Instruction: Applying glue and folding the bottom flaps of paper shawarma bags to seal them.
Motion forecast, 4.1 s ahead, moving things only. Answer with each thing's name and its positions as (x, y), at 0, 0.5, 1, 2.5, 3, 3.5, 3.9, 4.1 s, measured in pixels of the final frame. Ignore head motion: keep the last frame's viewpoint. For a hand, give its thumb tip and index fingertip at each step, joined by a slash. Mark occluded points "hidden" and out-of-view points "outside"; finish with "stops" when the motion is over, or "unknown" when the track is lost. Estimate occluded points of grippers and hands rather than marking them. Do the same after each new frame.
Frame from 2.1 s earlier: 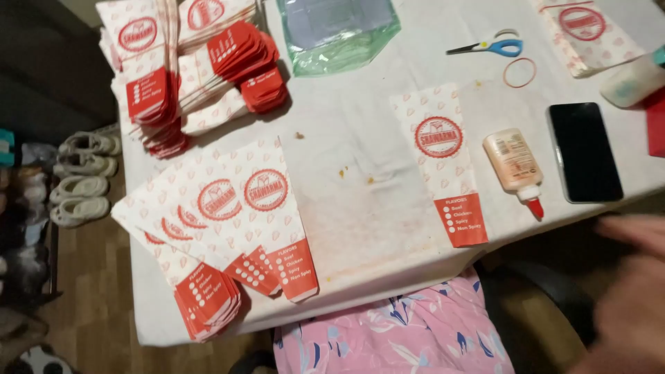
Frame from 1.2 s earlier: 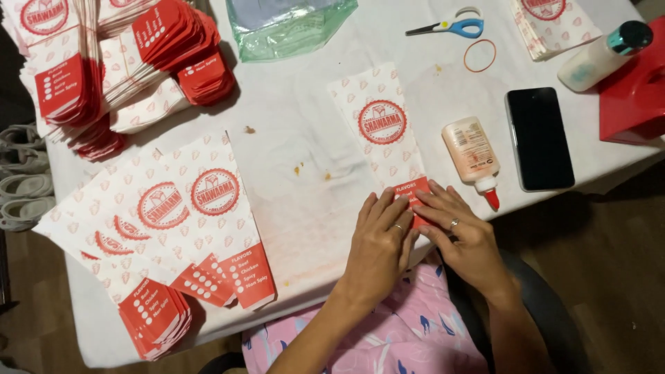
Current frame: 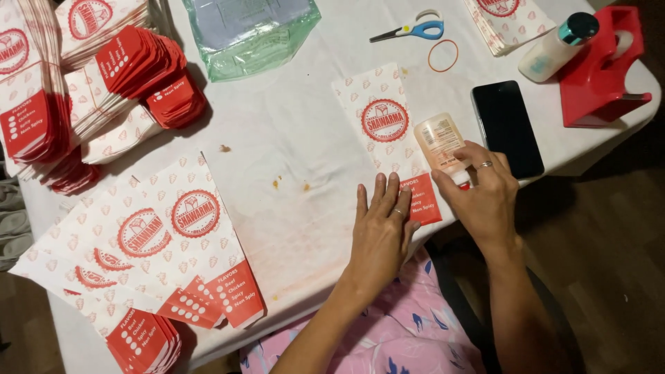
red and white shawarma paper bag: (392, 145) (400, 144) (414, 140) (415, 131) stops
red and white shawarma paper bag: (207, 240) (207, 240) (207, 240) (287, 190) (298, 189) stops
glue bottle with red tip: (442, 145) (469, 136) (483, 124) (475, 128) stops
black smartphone: (508, 129) (520, 122) (534, 116) (513, 123) stops
left hand: (421, 221)/(409, 188) (441, 217)/(425, 186) (445, 212)/(434, 183) (302, 250)/(295, 230) (334, 282)/(325, 269) (330, 269)/(325, 267) (320, 270)/(323, 263) (317, 270)/(314, 257)
right hand: (435, 171)/(458, 155) (462, 161)/(486, 144) (480, 148)/(501, 130) (330, 276)/(321, 258) (334, 279)/(332, 263) (335, 264)/(340, 261) (339, 260)/(337, 259) (347, 247)/(339, 248)

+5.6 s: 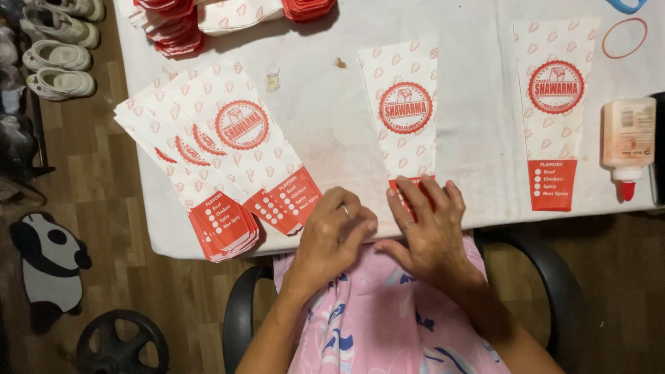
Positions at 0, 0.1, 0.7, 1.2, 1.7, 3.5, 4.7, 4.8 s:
red and white shawarma paper bag: (407, 135) (401, 142) (391, 152) (402, 148) (470, 132) (559, 115) (474, 120) (491, 120)
left hand: (377, 225)/(369, 223) (372, 211)/(368, 209) (371, 200)/(372, 194) (399, 236)/(395, 230) (416, 277)/(408, 269) (436, 277)/(431, 228) (476, 209)/(482, 177) (493, 208)/(500, 176)
right hand: (371, 245)/(386, 194) (371, 243)/(381, 200) (375, 235)/(405, 179) (395, 249)/(413, 177) (409, 248)/(443, 167) (615, 282)/(636, 269) (546, 197)/(564, 175) (540, 197)/(560, 175)

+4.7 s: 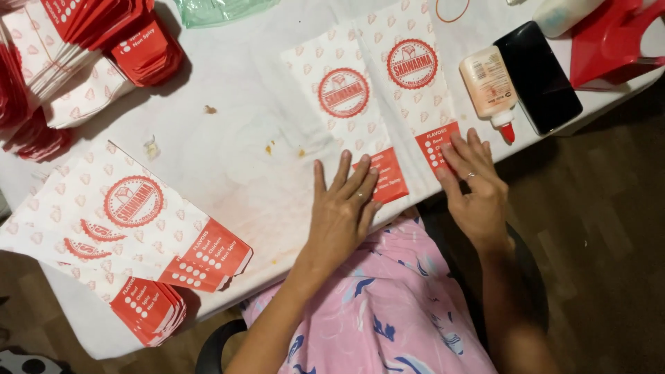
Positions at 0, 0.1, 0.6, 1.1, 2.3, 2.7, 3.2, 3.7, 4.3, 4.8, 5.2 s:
red and white shawarma paper bag: (354, 118) (370, 113) (381, 107) (383, 106) (383, 106) (383, 106) (383, 106) (391, 106) (390, 105) (384, 106) (384, 106)
red and white shawarma paper bag: (161, 218) (161, 218) (161, 218) (164, 223) (292, 156) (295, 154) (316, 140) (344, 126) stops
red and white shawarma paper bag: hidden hidden hidden hidden (146, 227) (146, 227) (146, 227) (146, 227) (146, 227) (194, 205) (269, 163)
left hand: (384, 201)/(378, 169) (399, 194)/(393, 163) (409, 189)/(404, 159) (203, 238)/(164, 224) (330, 242)/(323, 237) (326, 232)/(323, 229) (350, 220)/(344, 193) (370, 210)/(368, 182) (363, 213)/(356, 188) (245, 232)/(214, 213) (295, 222)/(284, 204)
right hand: (437, 168)/(444, 144) (436, 169)/(442, 144) (445, 168)/(450, 143) (411, 177)/(417, 158) (333, 238)/(334, 231) (334, 226)/(341, 226) (401, 189)/(402, 172) (407, 188)/(413, 167) (410, 188)/(413, 168) (365, 198)/(363, 177) (320, 243)/(310, 222)

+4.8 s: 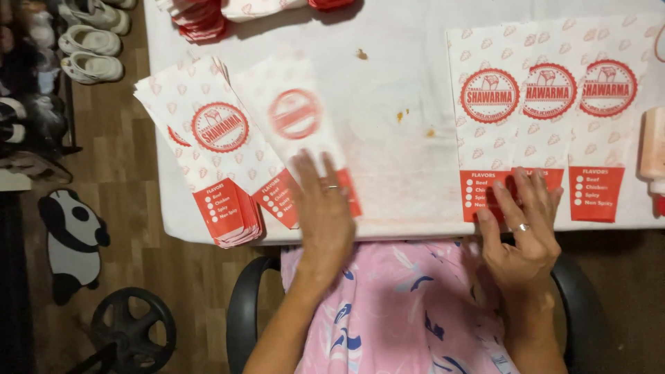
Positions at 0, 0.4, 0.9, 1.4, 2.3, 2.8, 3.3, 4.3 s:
red and white shawarma paper bag: (306, 140) (407, 131) (407, 134) (407, 134) (440, 129) stops
red and white shawarma paper bag: (238, 151) (238, 151) (238, 151) (238, 151) (238, 151) (251, 146) (386, 119) (390, 131)
left hand: (341, 186)/(324, 156) (405, 198)/(406, 177) (408, 234)/(403, 224) (412, 223)/(401, 216) (446, 219)/(451, 196) (294, 213)/(291, 176) (397, 198)/(410, 166) (395, 234)/(391, 220)
right hand: (484, 206)/(498, 184) (418, 229)/(421, 205) (413, 233)/(415, 225) (412, 218)/(421, 224) (481, 221)/(483, 200) (443, 220)/(442, 202) (435, 221)/(435, 200) (401, 232)/(400, 216)

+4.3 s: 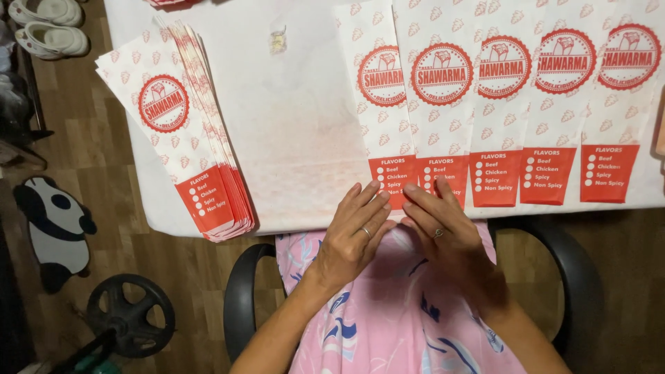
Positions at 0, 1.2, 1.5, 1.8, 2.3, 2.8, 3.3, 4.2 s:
red and white shawarma paper bag: (178, 134) (178, 134) (178, 134) (178, 134) (167, 123) (174, 125) (339, 112) (340, 119)
left hand: (395, 222)/(391, 208) (394, 207)/(389, 207) (362, 215)/(381, 204) (269, 174)/(190, 154) (216, 184)/(138, 149) (201, 167)/(189, 157) (348, 183)/(344, 154) (346, 225)/(344, 213)
right hand: (402, 221)/(401, 204) (403, 207)/(410, 210) (409, 207)/(403, 202) (407, 206)/(401, 193) (407, 211)/(406, 193) (410, 205)/(409, 191) (405, 204)/(402, 192) (356, 224)/(355, 213)

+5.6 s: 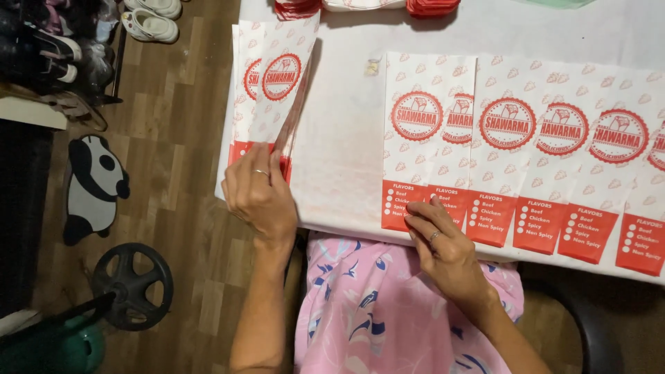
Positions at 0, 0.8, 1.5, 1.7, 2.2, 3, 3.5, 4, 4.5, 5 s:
red and white shawarma paper bag: (273, 105) (277, 104) (365, 139) (362, 146) (359, 142) (357, 147) stops
red and white shawarma paper bag: hidden hidden (259, 110) (259, 110) (259, 110) (259, 110) (257, 115) (340, 135) stops
left hand: (273, 152)/(266, 145) (272, 147)/(270, 140) (366, 202)/(371, 180) (369, 211)/(371, 186) (351, 229)/(352, 224) (310, 200)/(319, 197) (250, 164)/(253, 160) (353, 203)/(328, 179) (334, 194)/(333, 177) (318, 224)/(319, 206)
right hand: (409, 227)/(405, 220) (409, 228)/(403, 221) (410, 229)/(402, 217) (408, 233)/(401, 217) (365, 233)/(362, 224) (367, 221)/(362, 221) (366, 221)/(362, 220) (368, 224)/(361, 218) (373, 222)/(357, 213) (321, 229)/(324, 214)

